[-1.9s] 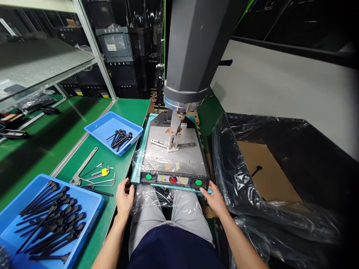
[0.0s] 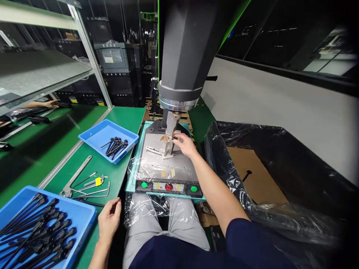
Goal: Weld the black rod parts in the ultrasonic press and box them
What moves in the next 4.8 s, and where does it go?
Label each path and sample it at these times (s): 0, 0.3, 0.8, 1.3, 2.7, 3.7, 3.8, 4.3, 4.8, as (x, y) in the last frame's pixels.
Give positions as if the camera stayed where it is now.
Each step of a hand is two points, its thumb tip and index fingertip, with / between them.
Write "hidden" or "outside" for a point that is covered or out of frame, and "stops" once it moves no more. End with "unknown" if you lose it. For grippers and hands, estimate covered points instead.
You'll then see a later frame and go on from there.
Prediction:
black plastic rod with a round head: (173, 143) (179, 172) (170, 183) (166, 185) (165, 183) (165, 183) (165, 182) (166, 182) (162, 178)
left hand: (120, 204)/(119, 201) (143, 187)/(142, 185) (170, 173)/(167, 170) (168, 174)/(164, 169) unknown
right hand: (172, 142)/(173, 139) (182, 163)/(176, 158) (172, 173)/(168, 167) (169, 169)/(168, 171) (170, 167)/(166, 171) (169, 166)/(165, 168) (168, 166)/(164, 169) (166, 168)/(165, 172) (161, 167)/(161, 172)

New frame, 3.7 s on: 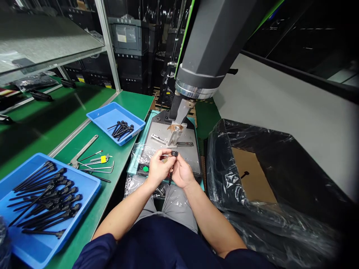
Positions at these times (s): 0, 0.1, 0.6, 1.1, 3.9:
black plastic rod with a round head: (172, 163) (172, 163) (174, 163) (170, 162) (190, 180)
left hand: (175, 158)/(171, 152) (175, 157)/(170, 152) (175, 158)/(171, 151) (172, 155)/(171, 151) (183, 181)/(188, 172)
right hand: (175, 151)/(170, 153) (174, 151)/(170, 153) (171, 153)/(170, 156) (166, 151)/(166, 157) (195, 179)/(195, 182)

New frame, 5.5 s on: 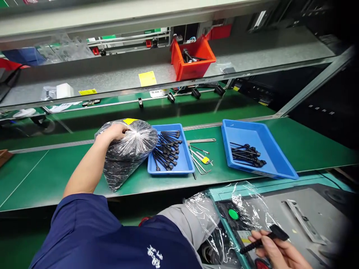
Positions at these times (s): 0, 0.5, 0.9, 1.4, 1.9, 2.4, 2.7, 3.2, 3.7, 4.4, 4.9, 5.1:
black plastic rod with a round head: hidden hidden hidden (248, 218) (253, 226) (255, 226) (258, 228) (278, 240) outside outside outside outside

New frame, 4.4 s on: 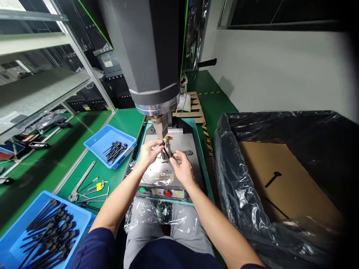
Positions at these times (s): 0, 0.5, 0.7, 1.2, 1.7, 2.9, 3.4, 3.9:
clear plastic film sheet: (157, 200) (157, 200) (157, 200) (157, 200) (157, 200) (157, 188) (162, 152) (166, 156)
left hand: (164, 147)/(163, 144) (162, 142)/(164, 142) (163, 142)/(164, 142) (162, 142)/(164, 142) (162, 141)/(164, 139) (127, 170)/(127, 171) (133, 132)/(131, 133) (141, 130)/(136, 128)
right hand: (171, 159)/(174, 152) (178, 174)/(179, 168) (178, 175)/(179, 169) (177, 178)/(178, 173) (190, 176)/(191, 171) (177, 175)/(178, 177) (182, 138)/(184, 139) (183, 131)/(186, 128)

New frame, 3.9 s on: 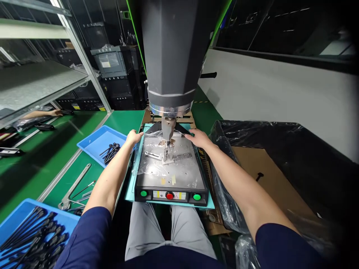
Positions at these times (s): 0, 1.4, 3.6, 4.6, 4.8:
clear plastic film sheet: (168, 158) (159, 169) (159, 169) (169, 168) (169, 171)
left hand: (144, 132)/(138, 130) (144, 198)/(137, 192) (74, 224)/(70, 223) (155, 153)/(150, 150) (151, 159)/(145, 154)
right hand: (185, 134)/(187, 132) (197, 202)/(208, 188) (208, 187)/(212, 181) (182, 151)/(184, 151) (183, 153)/(185, 153)

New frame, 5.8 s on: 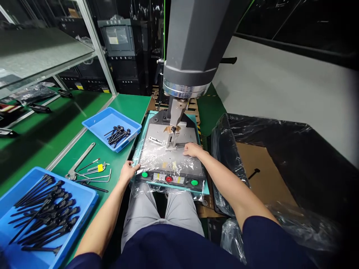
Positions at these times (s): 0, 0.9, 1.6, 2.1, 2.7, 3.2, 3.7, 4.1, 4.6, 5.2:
black plastic rod with a round head: (173, 135) (172, 137) (155, 186) (151, 180) (150, 179) (151, 180) (154, 184) (155, 185) (157, 184) (157, 181)
clear plastic film sheet: (167, 169) (159, 169) (157, 167) stops
left hand: (140, 164)/(133, 163) (131, 181)/(126, 173) (149, 180)/(150, 173) (148, 178)/(149, 172) (147, 178)/(148, 173) (146, 179)/(146, 175) (146, 178)/(146, 175) (146, 178)/(147, 175) (146, 178)/(147, 174) (154, 194)/(155, 196)
right hand: (183, 154)/(184, 151) (174, 131)/(175, 130) (149, 179)/(148, 173) (147, 179)/(149, 173) (147, 180)/(150, 173) (148, 178)/(149, 172) (150, 176)/(151, 172) (151, 176)/(152, 172) (153, 174)/(153, 172) (155, 173)/(152, 168)

